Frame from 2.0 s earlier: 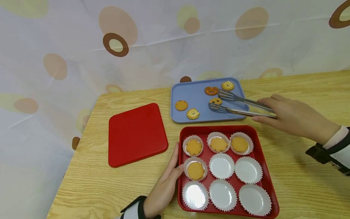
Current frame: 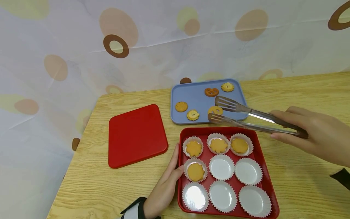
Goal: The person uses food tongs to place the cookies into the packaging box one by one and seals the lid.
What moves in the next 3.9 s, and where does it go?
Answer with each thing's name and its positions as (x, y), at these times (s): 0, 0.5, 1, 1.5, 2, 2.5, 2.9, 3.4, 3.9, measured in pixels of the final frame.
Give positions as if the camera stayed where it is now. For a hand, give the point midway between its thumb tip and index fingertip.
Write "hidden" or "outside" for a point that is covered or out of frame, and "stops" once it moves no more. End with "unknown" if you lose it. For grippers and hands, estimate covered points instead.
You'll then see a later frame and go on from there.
metal food tongs: (258, 121) (264, 145) (269, 162) (269, 165) (269, 165) (268, 164) (266, 155) (257, 136) (253, 110)
golden pretzel-shaped cookie: (215, 112) (215, 138) (218, 159) (220, 164) (220, 164) (222, 169) stops
right hand: (271, 128) (277, 150) (280, 164) (279, 166) (278, 166) (277, 165) (275, 158) (267, 139) (266, 116)

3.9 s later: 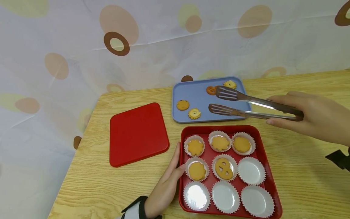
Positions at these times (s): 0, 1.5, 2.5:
metal food tongs: (256, 108) (220, 110) hidden
right hand: (269, 115) (231, 114) unknown

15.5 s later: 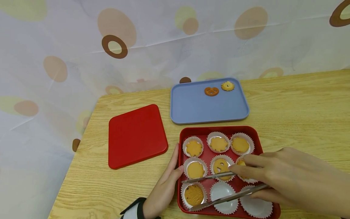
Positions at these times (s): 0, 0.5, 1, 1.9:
metal food tongs: (231, 186) (238, 177) (248, 140) (250, 98)
right hand: (241, 185) (250, 173) (259, 142) (264, 102)

